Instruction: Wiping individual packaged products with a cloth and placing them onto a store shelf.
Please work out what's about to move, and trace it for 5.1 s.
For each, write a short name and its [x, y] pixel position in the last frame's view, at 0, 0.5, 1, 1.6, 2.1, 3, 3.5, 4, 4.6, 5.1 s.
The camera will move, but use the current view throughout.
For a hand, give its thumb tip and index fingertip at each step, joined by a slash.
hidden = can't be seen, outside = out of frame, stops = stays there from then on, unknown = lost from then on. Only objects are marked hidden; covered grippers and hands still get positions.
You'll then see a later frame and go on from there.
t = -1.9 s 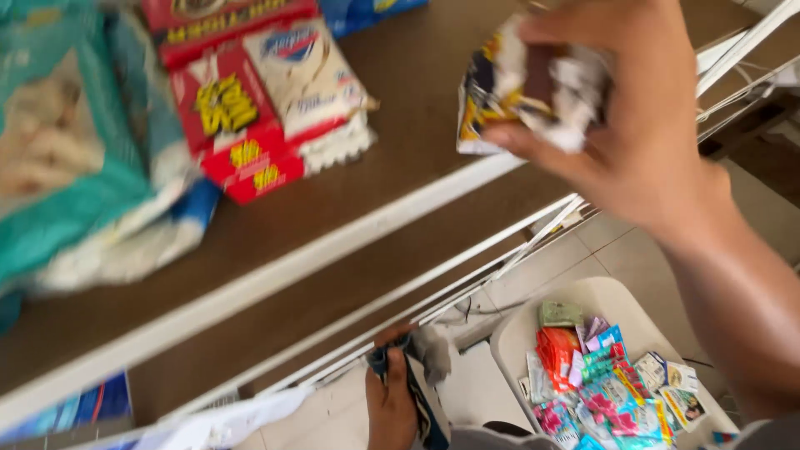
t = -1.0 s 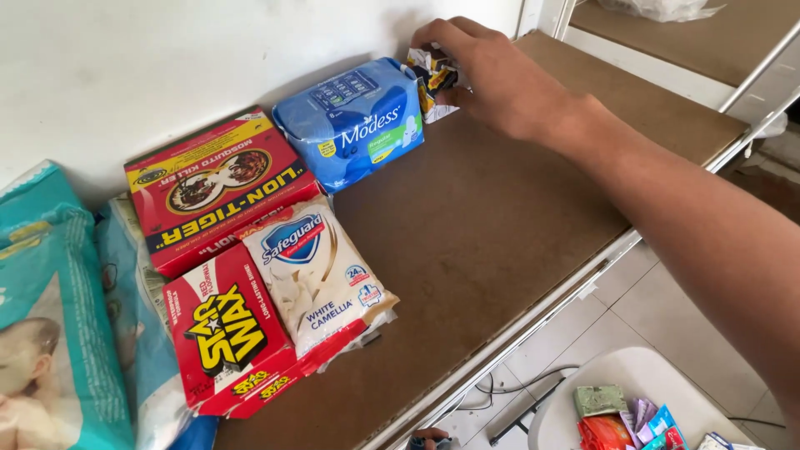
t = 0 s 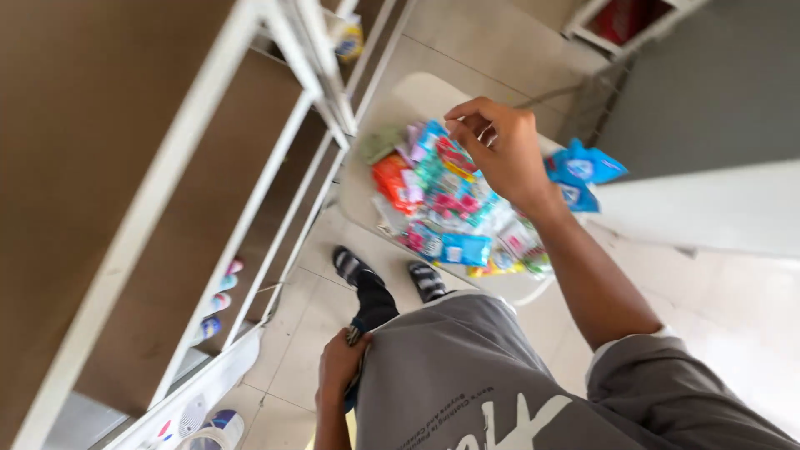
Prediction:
blue striped cloth: [354, 337] [368, 339] [373, 353] [377, 319] [313, 448] outside outside [349, 397] [380, 380] [372, 379]
clear pack of cotton buds with pink label: [515, 240] [515, 240] [520, 210] [449, 274] hidden hidden [318, 437] hidden hidden [430, 361]
left hand: [368, 332]/[356, 340] [380, 337]/[371, 345] [391, 342]/[381, 357] [358, 302]/[358, 296] [363, 434]/[292, 423] outside outside/[287, 422] [400, 414]/[361, 364] [426, 399]/[399, 342] [421, 401]/[395, 354]
right hand: [455, 127]/[453, 118] [551, 197]/[548, 191] [500, 231]/[524, 194] [475, 271]/[442, 245] [395, 338]/[366, 357] [331, 426]/[280, 396] [348, 427]/[284, 363] [432, 336]/[396, 309] [454, 321]/[420, 298] [446, 349]/[383, 294]

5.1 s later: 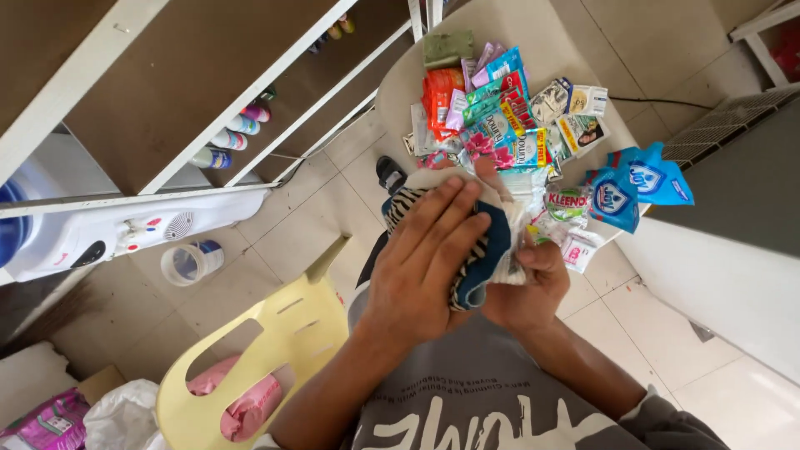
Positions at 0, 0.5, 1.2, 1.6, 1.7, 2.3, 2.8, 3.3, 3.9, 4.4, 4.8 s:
blue striped cloth: [450, 235] [458, 246] [447, 233] [428, 218] [456, 221] [428, 200] [470, 227] [461, 229] [458, 217] [467, 229] [466, 243]
clear pack of cotton buds with pink label: [512, 250] hidden hidden [483, 233] [487, 251] [481, 210] [477, 169] [480, 179] [484, 179] stops
left hand: [489, 279]/[488, 221] [493, 283]/[495, 220] [492, 286]/[494, 214] [420, 190]/[427, 162] [466, 191]/[450, 176] [460, 195]/[450, 161] [512, 269]/[519, 209] [496, 261]/[499, 207] [509, 262]/[515, 205] [501, 267]/[511, 210] [490, 278]/[508, 233]
right hand: [527, 250]/[478, 175] [521, 255]/[495, 221] [516, 249]/[480, 212] [517, 249]/[460, 187] [512, 253]/[460, 193] [527, 233]/[477, 184] [552, 194]/[494, 176] [562, 195]/[477, 171] [559, 204]/[479, 171] [563, 204]/[477, 171] [558, 182]/[484, 164]

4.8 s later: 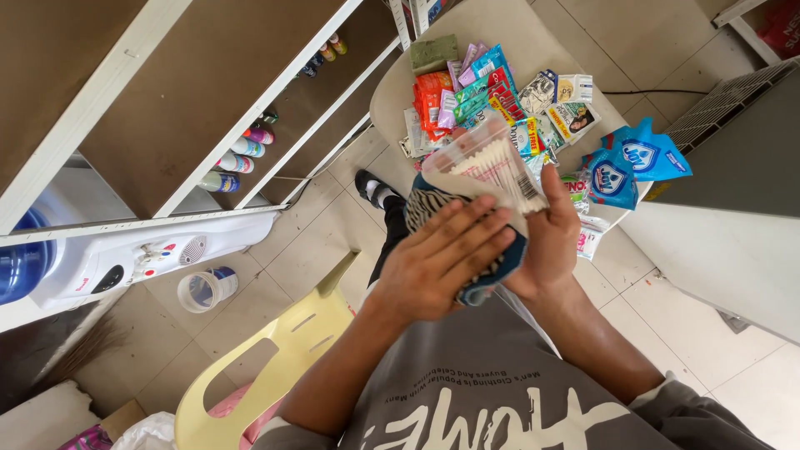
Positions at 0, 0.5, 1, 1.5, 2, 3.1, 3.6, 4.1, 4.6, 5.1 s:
blue striped cloth: [465, 235] [452, 216] [474, 211] [451, 228] [452, 219] [390, 213] [440, 212] [461, 227] [430, 214] [408, 226]
clear pack of cotton buds with pink label: [485, 169] [483, 173] [478, 144] [486, 176] [494, 208] [483, 216] [486, 195] [490, 172] [490, 170] [478, 210]
left hand: [491, 269]/[507, 222] [475, 243]/[479, 195] [514, 251]/[496, 175] [452, 240]/[461, 193] [443, 242]/[466, 181] [381, 198]/[380, 178] [463, 238]/[451, 178] [494, 265]/[495, 199] [440, 242]/[438, 180] [429, 198]/[418, 199]
right hand: [556, 168]/[479, 155] [521, 176]/[473, 163] [568, 175]/[474, 162] [488, 218]/[502, 142] [491, 221]/[483, 177] [485, 218]/[497, 197] [499, 190]/[470, 171] [536, 171]/[475, 165] [540, 169]/[491, 143] [502, 214]/[494, 184]

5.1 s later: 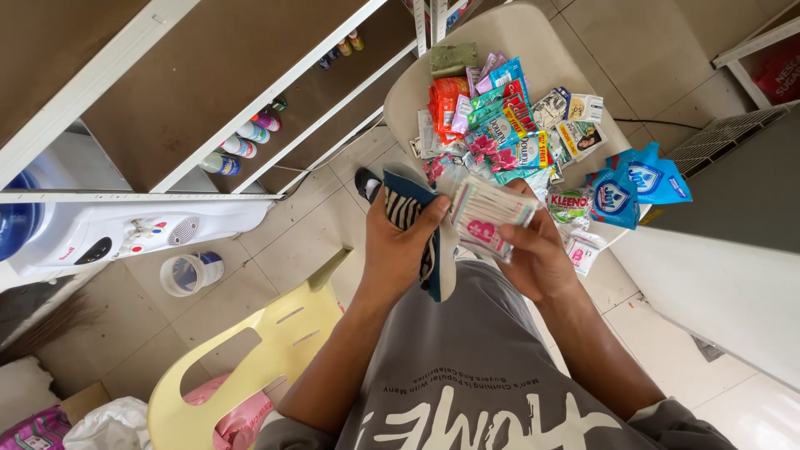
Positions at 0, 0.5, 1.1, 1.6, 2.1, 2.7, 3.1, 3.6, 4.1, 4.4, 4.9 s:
blue striped cloth: [419, 225] [469, 204] [475, 219] [443, 219] [460, 221] [411, 210] [307, 214] [275, 216] [280, 183] [290, 195] [309, 271]
clear pack of cotton buds with pink label: [488, 215] [509, 223] [504, 219] [491, 217] [459, 190] [393, 135] [313, 67] outside outside outside hidden
left hand: [442, 199]/[430, 199] [468, 229]/[471, 183] [473, 244]/[480, 195] [451, 226]/[449, 188] [470, 250]/[488, 190] [455, 223]/[438, 165] [295, 183]/[305, 165] [269, 187]/[286, 185] [279, 165]/[291, 160] [292, 181]/[303, 177] [315, 281]/[306, 284]
right hand: [511, 221]/[505, 191] [505, 229]/[491, 179] [503, 240]/[485, 169] [495, 246]/[476, 179] [507, 232]/[477, 190] [481, 199]/[445, 177] [332, 64]/outside outside outside outside [384, 152]/[376, 134]

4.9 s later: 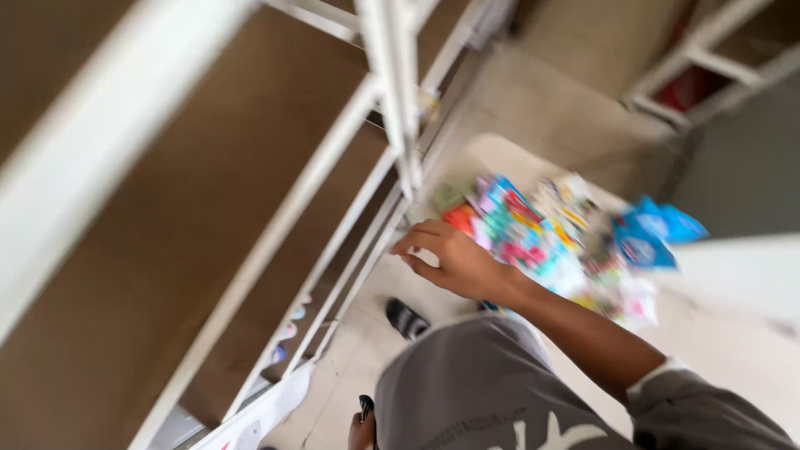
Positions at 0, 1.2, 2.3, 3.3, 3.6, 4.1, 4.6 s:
blue striped cloth: [365, 406] [348, 381] [539, 264] [517, 268] [515, 273] [529, 281] [484, 251]
clear pack of cotton buds with pink label: [638, 302] [603, 275] [574, 249] [539, 256] [539, 253] [531, 265] [523, 278]
left hand: [376, 413]/[367, 422] [363, 374]/[351, 388] [555, 286]/[541, 241] [542, 283]/[504, 245] [544, 291]/[515, 251] [572, 300]/[546, 257] [506, 262]/[478, 233]
right hand: [406, 256]/[394, 246] [592, 288]/[613, 279] [559, 284]/[528, 235] [546, 295]/[510, 239] [540, 289]/[507, 238] [530, 287]/[506, 259] [532, 304]/[492, 262]

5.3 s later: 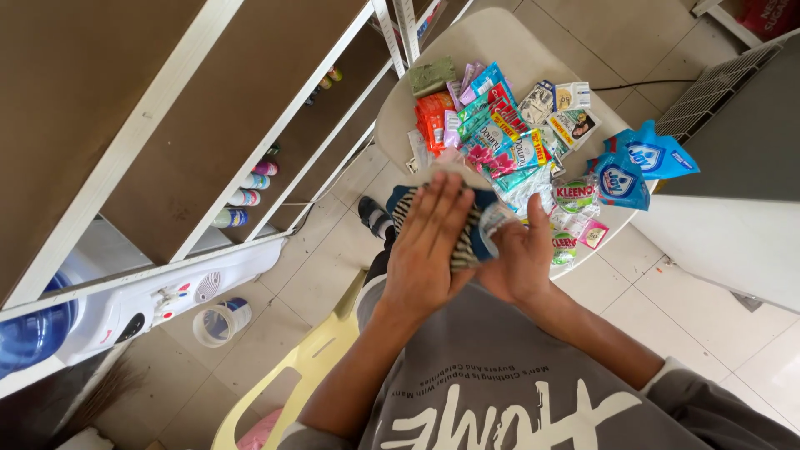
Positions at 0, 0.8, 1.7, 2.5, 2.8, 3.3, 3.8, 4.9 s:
blue striped cloth: [448, 225] [469, 227] [449, 214] [456, 208] [440, 206] [454, 227] [423, 200] [434, 218]
clear pack of cotton buds with pink label: [460, 181] [457, 168] hidden hidden [481, 237] [486, 231] [492, 224] [480, 214]
left hand: [489, 257]/[476, 193] [509, 266]/[492, 196] [497, 256]/[471, 183] [504, 240]/[485, 169] [469, 219]/[457, 173] [458, 242]/[483, 205] [452, 238]/[472, 197] [444, 200]/[429, 184]
right hand: [540, 196]/[469, 189] [544, 187]/[478, 182] [514, 211]/[467, 193] [499, 230]/[466, 208] [464, 256]/[455, 218] [468, 257]/[477, 189] [480, 238]/[464, 185] [459, 235]/[454, 192]

